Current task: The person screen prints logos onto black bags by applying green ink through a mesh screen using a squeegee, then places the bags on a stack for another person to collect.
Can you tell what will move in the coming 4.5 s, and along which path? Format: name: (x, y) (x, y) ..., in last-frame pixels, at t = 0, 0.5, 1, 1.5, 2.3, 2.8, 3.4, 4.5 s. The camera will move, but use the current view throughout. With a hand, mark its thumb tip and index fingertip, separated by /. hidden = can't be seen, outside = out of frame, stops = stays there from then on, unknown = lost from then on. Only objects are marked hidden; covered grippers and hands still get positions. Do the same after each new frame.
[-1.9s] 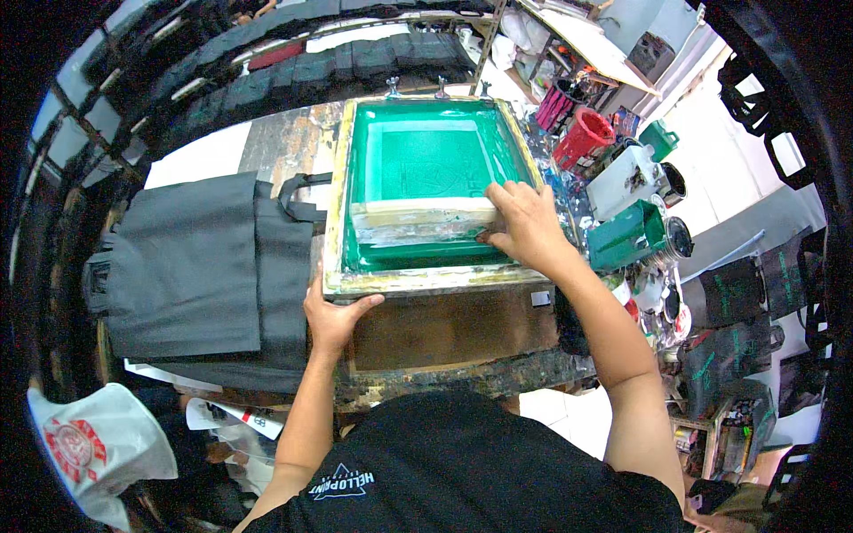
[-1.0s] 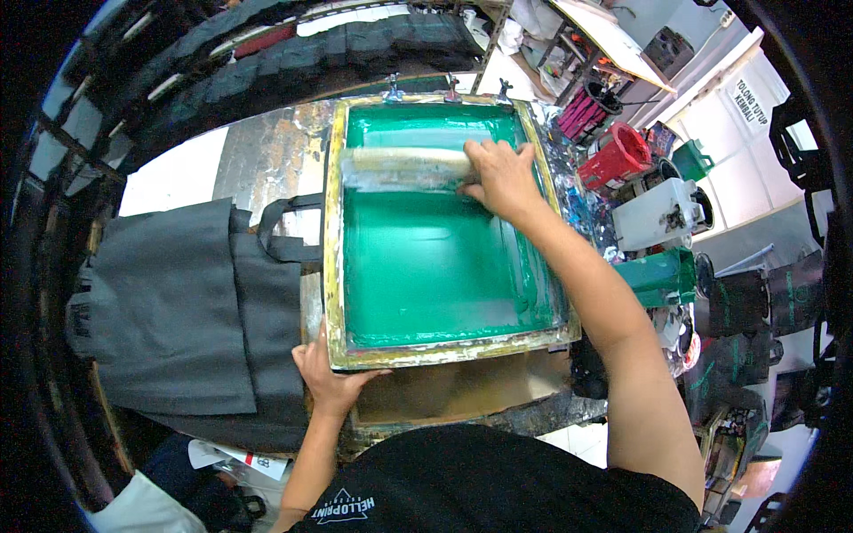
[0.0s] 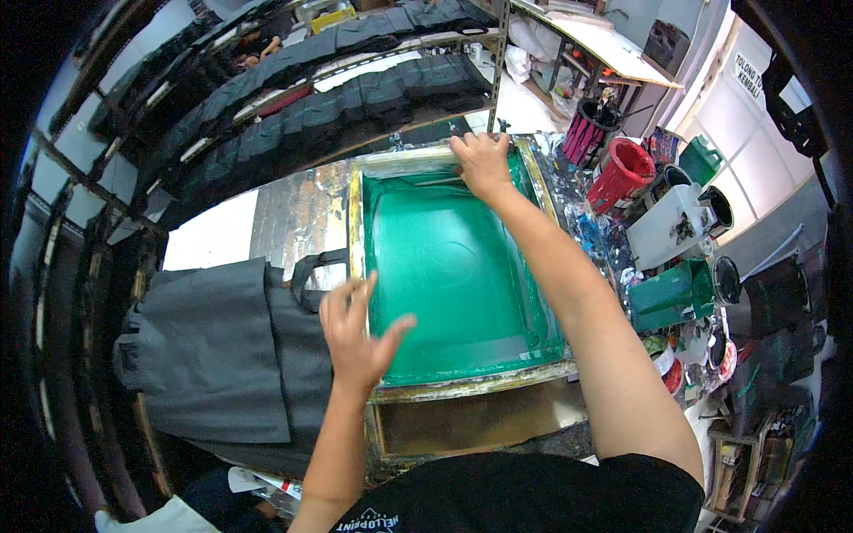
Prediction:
wooden squeegee: (426, 163) (421, 175) (442, 271) (456, 345) (463, 372) (430, 282) (403, 136) (386, 121)
green mesh printing screen: (456, 266) (456, 266) (456, 266) (456, 266) (456, 269) (446, 221) (436, 157) (405, 160)
black tote bag: hidden hidden hidden hidden hidden (453, 375) (468, 280) (207, 477)
left hand: (415, 323)/(368, 275) (414, 184)/(376, 183) (430, 282)/(390, 279) (446, 360)/(405, 353) (392, 403)/(357, 368) (332, 354)/(260, 318) (360, 340)/(342, 313) (324, 369)/(322, 363)
right hand: (461, 166)/(455, 142) (457, 181)/(446, 153) (488, 266)/(478, 246) (512, 343)/(503, 328) (505, 383)/(499, 360) (472, 302)/(522, 242) (436, 92)/(505, 100) (461, 114)/(528, 88)

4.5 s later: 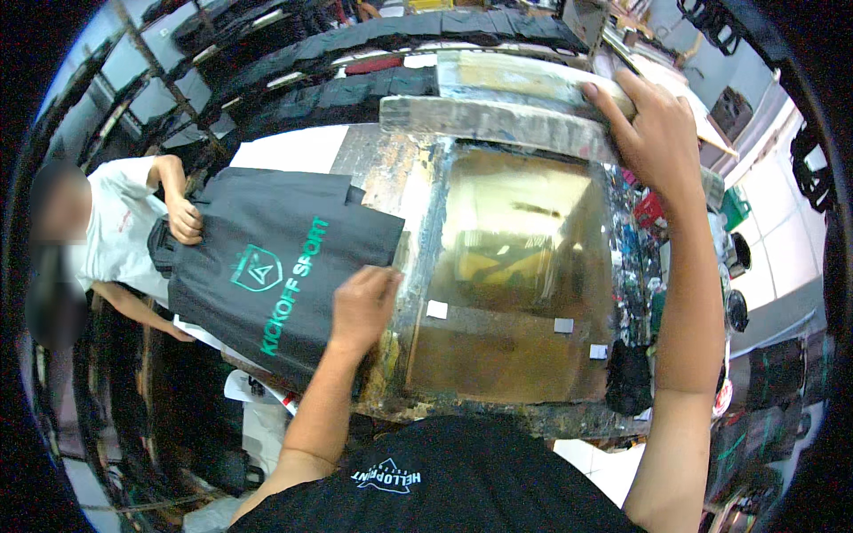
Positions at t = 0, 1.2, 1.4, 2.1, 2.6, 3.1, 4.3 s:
wooden squeegee: (533, 83) (541, 86) (542, 87) (542, 89) (535, 79) (536, 79) (528, 133)
green mesh printing screen: (513, 127) (540, 140) (543, 142) (543, 142) (536, 125) (546, 126) (531, 181)
black tote bag: (287, 280) (135, 459) (135, 459) (135, 459) hidden hidden hidden
black tote bag: (263, 247) (263, 247) (263, 247) (258, 243) (369, 242) (512, 249) (520, 262)
left hand: (387, 276)/(385, 272) (328, 264)/(310, 267) (327, 265)/(311, 267) (315, 255)/(306, 249) (440, 221)/(434, 221) (533, 321)/(531, 281) (446, 210)/(408, 169)
right hand: (586, 92)/(621, 95) (577, 92)/(608, 94) (578, 94)/(610, 97) (578, 94)/(608, 95) (581, 87)/(610, 80) (571, 62)/(605, 93) (575, 150)/(610, 137)

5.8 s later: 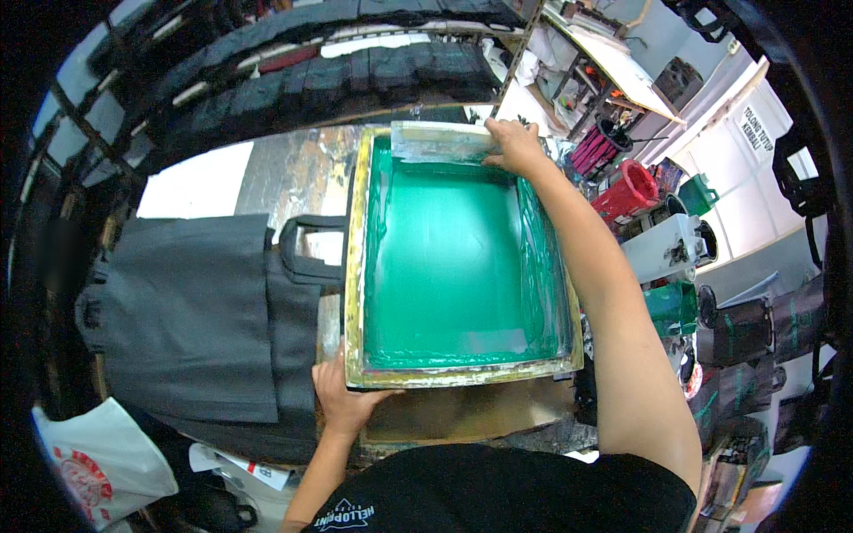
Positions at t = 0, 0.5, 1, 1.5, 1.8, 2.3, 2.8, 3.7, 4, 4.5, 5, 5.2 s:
wooden squeegee: (448, 141) (441, 145) (450, 155) (459, 268) (463, 331) (448, 345) (459, 349) (508, 107) (503, 110) (497, 109) (480, 101) (484, 109)
green mesh printing screen: (460, 253) (464, 257) (464, 257) (464, 257) (464, 257) (459, 251) (468, 253) (488, 148) (483, 151) (492, 149) (488, 153) (486, 157)
black tote bag: hidden hidden hidden hidden hidden hidden hidden (543, 299) (388, 311) (217, 294) (69, 434) (69, 434)
left hand: (400, 392)/(344, 340) (444, 272)/(402, 204) (446, 161)/(414, 149) (453, 278)/(417, 268) (457, 341)/(422, 338) (389, 376)/(343, 335) (389, 378)/(324, 329) (343, 283)/(342, 256) (195, 242)/(202, 215) (130, 306)/(113, 297) (282, 352)/(252, 337) (272, 351)/(252, 338)
right hand: (488, 164)/(486, 129) (483, 159)/(480, 127) (485, 169)/(481, 140) (503, 277)/(500, 254) (513, 330)/(508, 316) (484, 366)/(506, 335) (486, 370)/(523, 329) (567, 104)/(595, 112) (567, 112)/(591, 106) (571, 110)/(599, 110) (576, 112)/(610, 127) (571, 115)/(603, 133)

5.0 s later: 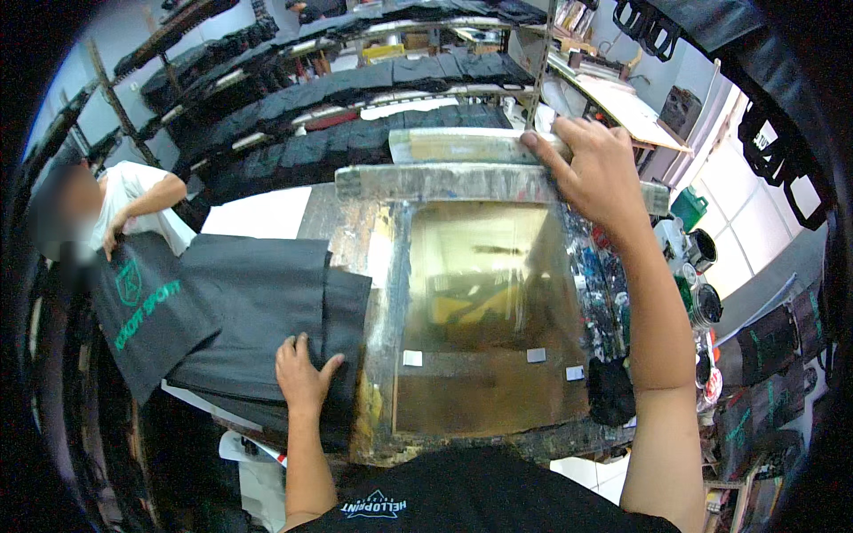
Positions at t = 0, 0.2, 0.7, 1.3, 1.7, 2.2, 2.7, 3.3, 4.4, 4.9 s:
wooden squeegee: (469, 145) (470, 149) (473, 143) (479, 137) (474, 133) (480, 141) (476, 271) (470, 329) (458, 186) (461, 191)
green mesh printing screen: (486, 184) (485, 186) (491, 180) (490, 173) (492, 171) (497, 175) (481, 245) (479, 271) stops
black tote bag: (260, 313) (260, 313) (254, 301) (450, 287) (481, 274) (489, 284) (476, 340) stops
left hand: (327, 354)/(301, 339) (317, 354)/(301, 342) (326, 307)/(318, 308) (513, 350)/(512, 319) (496, 331)/(498, 303) (507, 345)/(508, 320) (418, 318)/(386, 280) (429, 383)/(380, 336) (429, 377)/(389, 329) (462, 198)/(436, 184)
right hand: (522, 140)/(560, 148) (517, 143)/(554, 154) (517, 137)/(549, 141) (513, 124)/(546, 140) (512, 113)/(547, 138) (516, 126)/(552, 138) (517, 284)/(548, 256) (520, 346)/(523, 312) (491, 199)/(485, 170) (490, 205)/(485, 179)

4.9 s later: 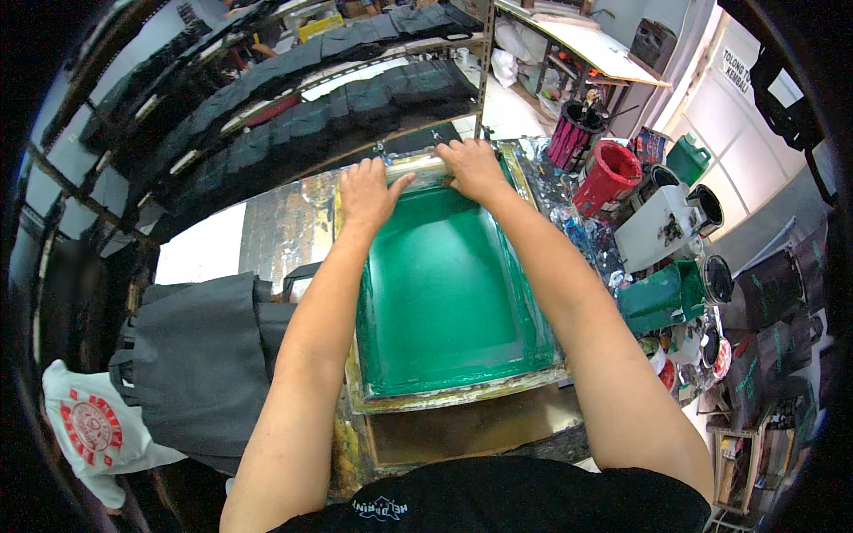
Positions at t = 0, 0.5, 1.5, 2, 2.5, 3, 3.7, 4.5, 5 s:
wooden squeegee: (413, 172) (433, 226) (441, 359) (434, 366) (377, 204) (371, 146) (365, 145) (367, 117) (368, 127)
green mesh printing screen: (446, 277) (446, 277) (446, 277) (449, 270) (430, 232) (422, 181) (416, 181) (425, 158) (419, 164)
black tote bag: (439, 388) (439, 388) (439, 388) (439, 388) (439, 388) (455, 286) (233, 331) (126, 313) (126, 313)
left hand: (415, 181)/(382, 169) (427, 236)/(390, 233) (406, 398)/(346, 360) (398, 396)/(337, 362) (368, 321)/(316, 296) (321, 297)/(318, 276) (135, 318)/(131, 303) (264, 409)/(238, 389) (260, 401)/(233, 381)
right hand: (452, 181)/(441, 152) (476, 234)/(465, 208) (485, 362)/(487, 337) (474, 374)/(485, 346) (431, 199)/(494, 168) (415, 129)/(488, 115) (423, 123)/(495, 120) (424, 98)/(508, 101) (418, 108)/(490, 99)

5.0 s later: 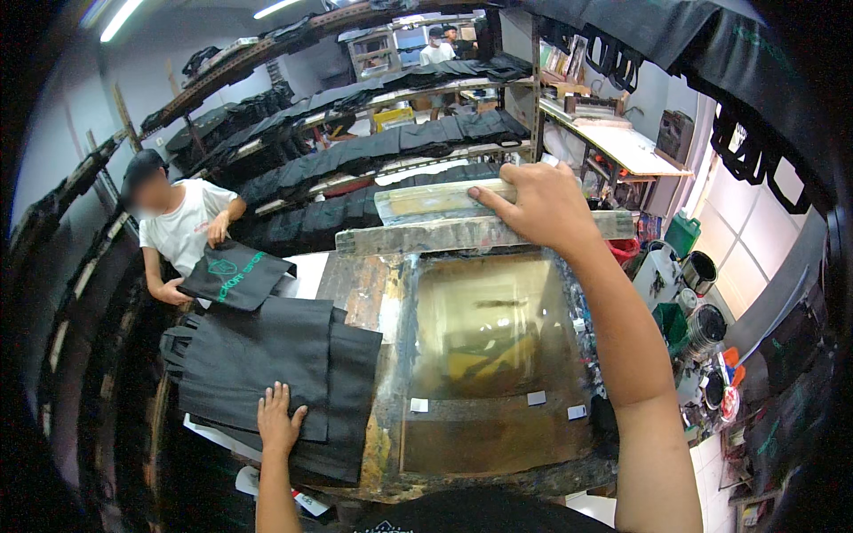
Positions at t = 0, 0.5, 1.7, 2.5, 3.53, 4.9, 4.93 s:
wooden squeegee: (450, 201) (449, 210) (458, 176) (456, 261) (455, 279) (480, 284) (479, 279)
green mesh printing screen: (473, 235) (472, 240) (481, 211) (483, 295) (479, 292) (482, 324) (483, 324)
black tote bag: (260, 366) (259, 347) (487, 325) (482, 358) (482, 358) hidden hidden
left hand: (303, 408)/(283, 386) (287, 390)/(280, 393) (532, 423)/(523, 376) (387, 317)/(360, 284) (434, 388)/(390, 345) (437, 436)/(395, 393) (438, 436)/(395, 393)
right hand: (477, 193)/(514, 192) (471, 200)/(507, 199) (472, 163)/(509, 183) (484, 260)/(521, 249) (488, 280)/(523, 265) (515, 294)/(510, 265) (514, 290)/(508, 261)

